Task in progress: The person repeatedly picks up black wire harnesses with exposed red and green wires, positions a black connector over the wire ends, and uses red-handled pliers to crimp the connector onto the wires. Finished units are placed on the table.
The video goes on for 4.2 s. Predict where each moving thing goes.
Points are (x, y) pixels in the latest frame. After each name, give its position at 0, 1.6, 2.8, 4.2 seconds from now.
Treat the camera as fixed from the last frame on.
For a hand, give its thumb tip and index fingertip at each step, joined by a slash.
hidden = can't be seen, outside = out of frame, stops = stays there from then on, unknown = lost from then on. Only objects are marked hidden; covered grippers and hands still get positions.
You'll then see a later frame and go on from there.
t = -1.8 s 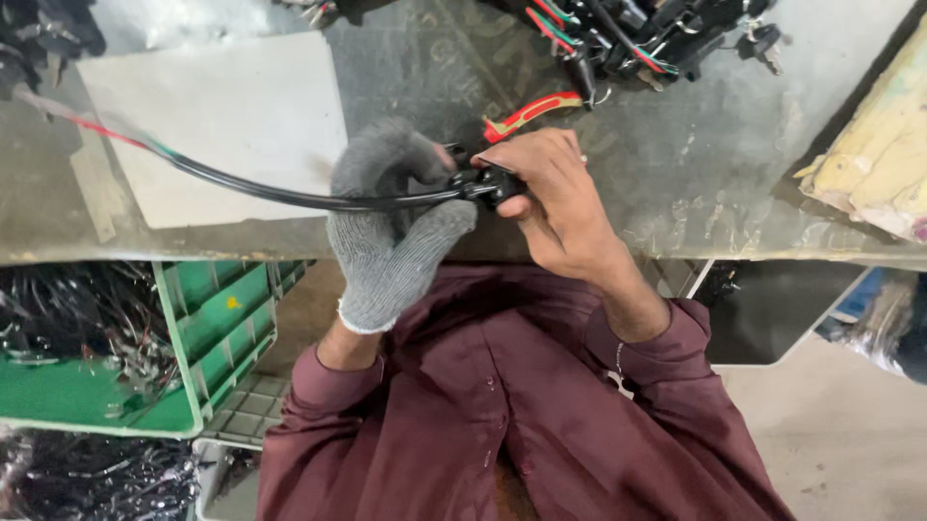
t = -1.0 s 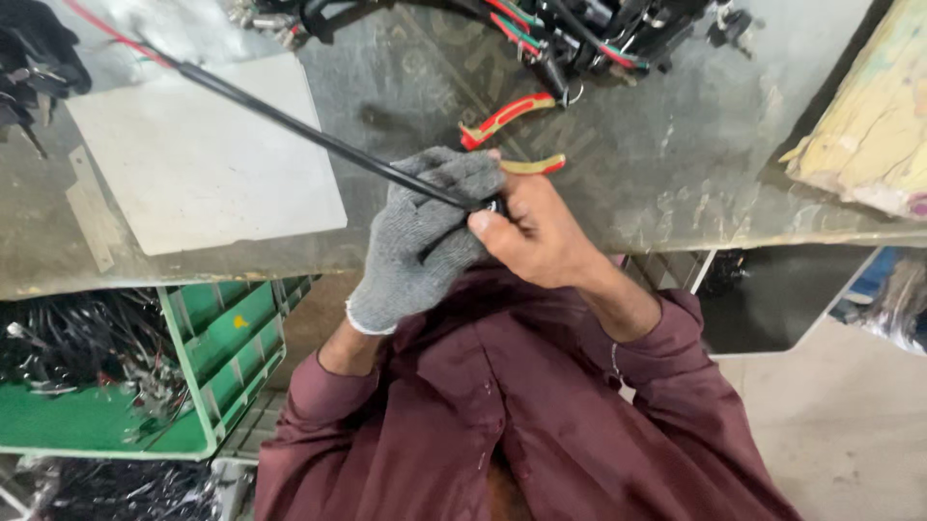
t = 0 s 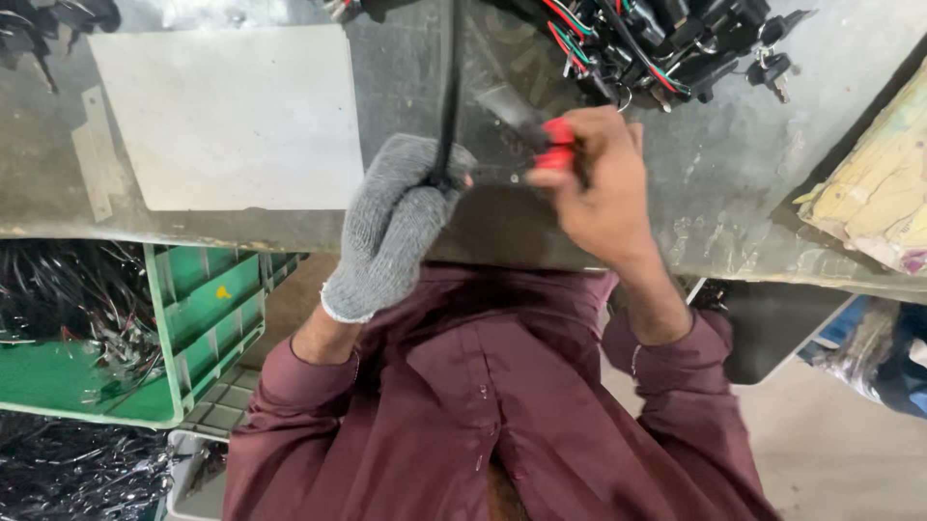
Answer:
red and yellow needle-nose pliers: (550, 145) (516, 204) (528, 133) (528, 133)
black wire harness with key switch: (450, 87) (525, 106) hidden hidden
left hand: (435, 196)/(455, 177) (463, 255)/(461, 160) (538, 141)/(514, 38) (613, 334)/(624, 296)
right hand: (514, 179)/(545, 140) (503, 192)/(517, 178) unknown

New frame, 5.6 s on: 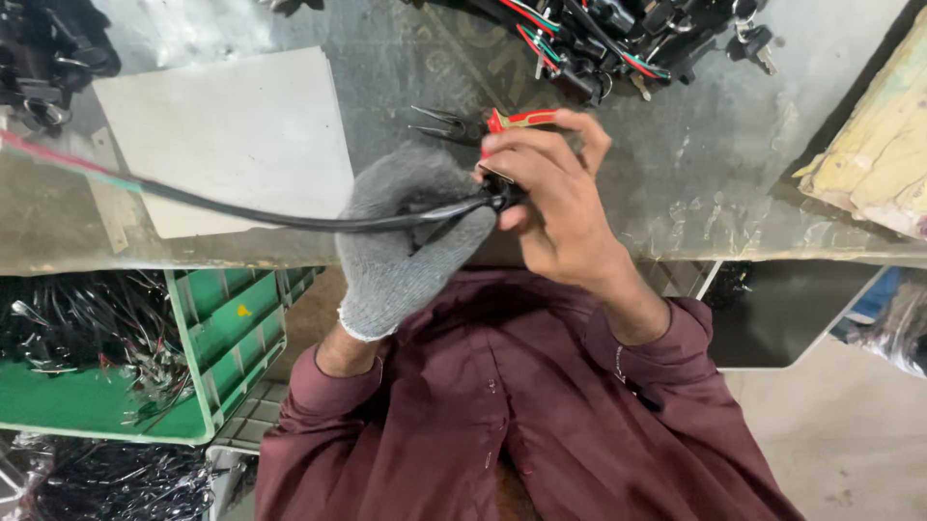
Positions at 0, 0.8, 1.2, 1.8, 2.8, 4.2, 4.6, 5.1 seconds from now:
red and yellow needle-nose pliers: (495, 133) (495, 133) (495, 133) (497, 169) (512, 219) (502, 156) stops
black wire harness with key switch: (319, 224) (446, 143) (388, 235) (392, 130) (502, 132) hidden hidden hidden
black wire harness with key switch: hidden hidden hidden hidden hidden hidden (748, 173) (446, 245)
left hand: (476, 215)/(452, 188) (533, 245)/(542, 191) (511, 279)/(518, 262) (428, 221)/(436, 200) (480, 249)/(445, 185) (422, 174)/(395, 119) (532, 213)/(547, 196) (392, 258)/(426, 194)
right hand: (497, 205)/(495, 161) (518, 230)/(534, 235) (510, 292)/(478, 262) (480, 195)/(514, 154) (508, 221)/(519, 199) unknown

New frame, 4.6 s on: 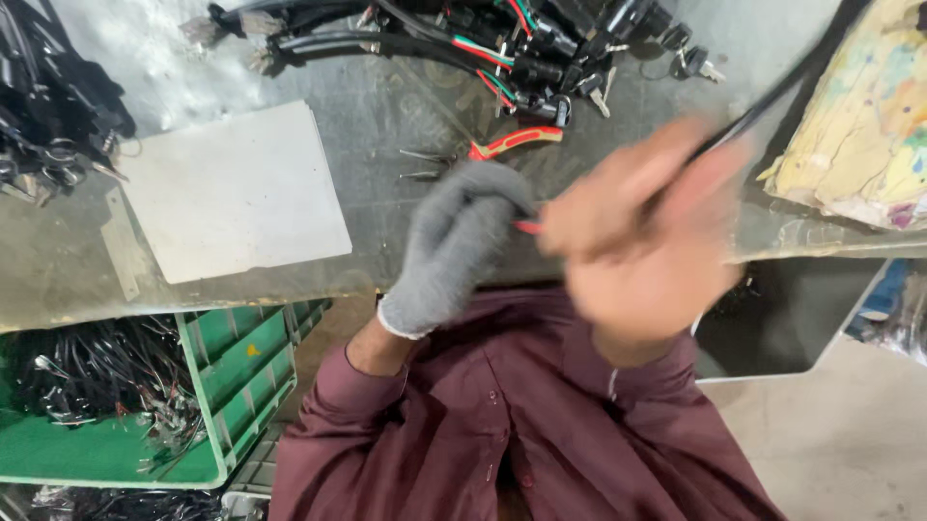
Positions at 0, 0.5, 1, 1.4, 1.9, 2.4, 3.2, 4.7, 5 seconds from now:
red and yellow needle-nose pliers: (481, 156) (481, 156) (481, 156) (481, 156) (481, 156) (481, 156) (481, 156) (542, 212) (483, 235)
black wire harness with key switch: (710, 145) (421, 248) (606, 300) (456, 138) (355, 255) (319, 216) (304, 122) (451, 154) (522, 170)
left hand: (507, 212)/(522, 195) (359, 259)/(392, 194) (568, 340)/(577, 312) (436, 223)/(461, 189) (452, 240)/(431, 209) (471, 242)/(459, 186) (453, 212)/(443, 182) (422, 273)/(431, 221) (419, 281)/(411, 195)
right hand: (681, 169)/(601, 191) (422, 263)/(432, 246) (786, 240)/(722, 273) (566, 148)/(557, 107) (479, 238)/(471, 178) (483, 243)/(476, 200) (473, 216)/(456, 197) (480, 220)/(506, 204) (444, 221)/(480, 199)

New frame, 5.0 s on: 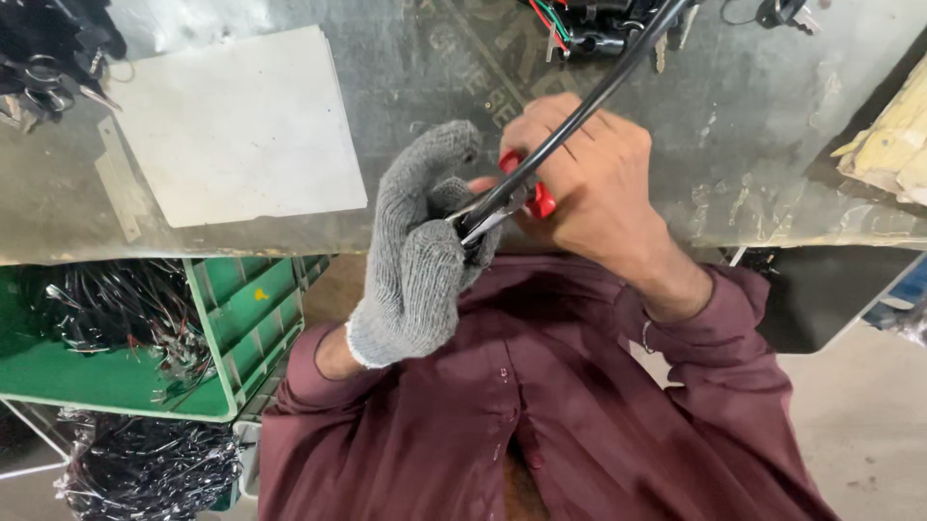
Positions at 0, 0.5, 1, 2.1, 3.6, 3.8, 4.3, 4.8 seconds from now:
red and yellow needle-nose pliers: (521, 191) (509, 189) (504, 199) (516, 126) stops
black wire harness with key switch: (577, 119) (488, 98) (524, 97) hidden hidden hidden hidden hidden
black wire harness with key switch: hidden hidden hidden hidden (678, 320) (647, 248) (363, 181) (344, 152)
left hand: (453, 237)/(446, 140) (483, 228)/(427, 145) (447, 209)/(436, 140) (468, 136)/(434, 49) (621, 340)/(635, 324) (571, 271)/(575, 246) (507, 184)/(497, 142) (522, 199)/(494, 117)
right hand: (477, 171)/(520, 150) (500, 198)/(512, 170) (494, 216)/(509, 178) outside outside/(843, 354) outside (523, 205)/(531, 158) (529, 204)/(523, 152)

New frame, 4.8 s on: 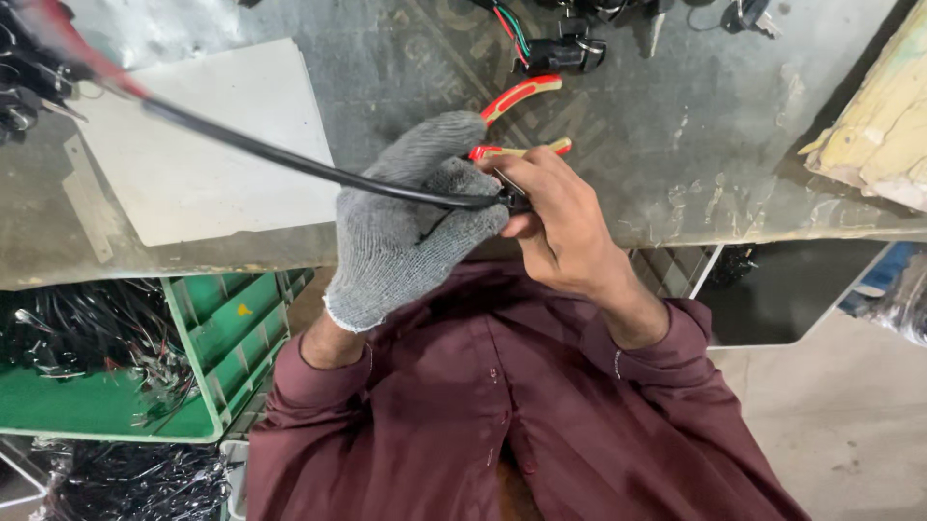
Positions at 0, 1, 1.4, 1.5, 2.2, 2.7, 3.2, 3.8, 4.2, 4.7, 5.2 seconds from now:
red and yellow needle-nose pliers: (485, 137) (485, 137) (479, 141) (488, 132) (515, 191) (517, 201) (511, 201) (503, 202) (508, 227) (516, 94) (516, 94)
black wire harness with key switch: (311, 168) (364, 126) (315, 61) (382, 69) (549, 117) (552, 103) (474, 108) (502, 94) (561, 135) hidden hidden
left hand: (494, 210)/(462, 129) (482, 215)/(485, 199) (377, 165)/(394, 133) (403, 186)/(417, 155) (435, 243)/(453, 153) (482, 260)/(468, 155) (474, 227)/(422, 159) (462, 238)/(434, 157) (467, 280)/(464, 180) (112, 144)/(45, 77) (486, 178)/(462, 73)
right hand: (504, 213)/(494, 163) (484, 227)/(472, 174) (465, 182)/(481, 105) (473, 165)/(498, 102) (471, 190)/(505, 159) (470, 191)/(512, 171) (485, 182)/(515, 175) (480, 206)/(504, 179) (473, 228)/(495, 204) unknown

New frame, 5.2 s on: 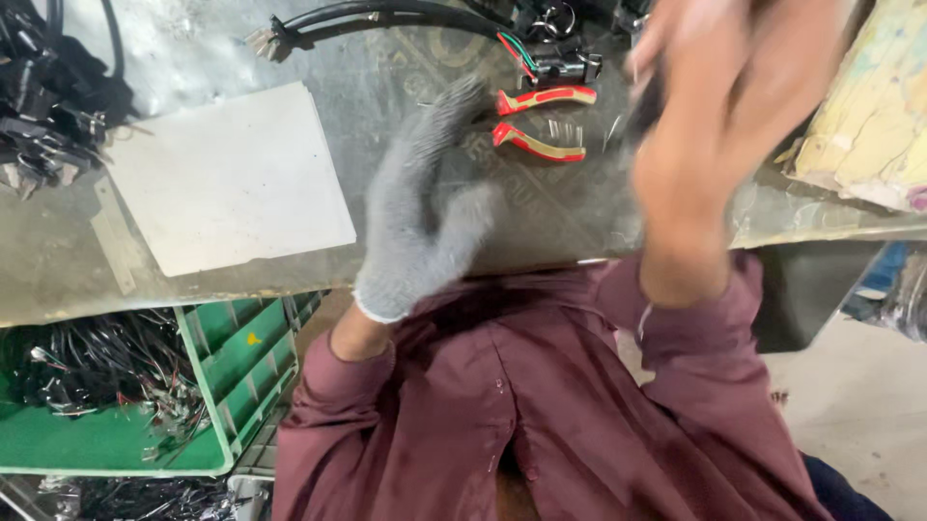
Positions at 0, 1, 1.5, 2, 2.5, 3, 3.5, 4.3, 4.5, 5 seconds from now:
red and yellow needle-nose pliers: (505, 120) (505, 120) (505, 120) (505, 120) (505, 120) (505, 120) (505, 120) (512, 125) (589, 180) (504, 212)
black wire harness with key switch: (647, 101) (433, 252) (610, 316) (431, 133) (315, 252) (332, 144) (337, 291) (448, 124) (517, 129) (507, 138)
left hand: (479, 197)/(453, 106) (424, 269)/(425, 234) (596, 342)/(604, 308) (455, 206)/(455, 171) (479, 230)/(418, 171) (503, 229)/(478, 186) (484, 332)/(495, 300) (436, 221)/(453, 197) (452, 250)/(470, 211) (464, 275)/(443, 168)
right hand: (684, 74)/(651, 40) (450, 289)/(443, 243) outside/(750, 331) (484, 219)/(471, 161) (508, 219)/(485, 185) (505, 219)/(493, 215) (501, 308)/(476, 305) (494, 155)/(523, 103) (505, 211)/(507, 189) (487, 206)/(508, 184)

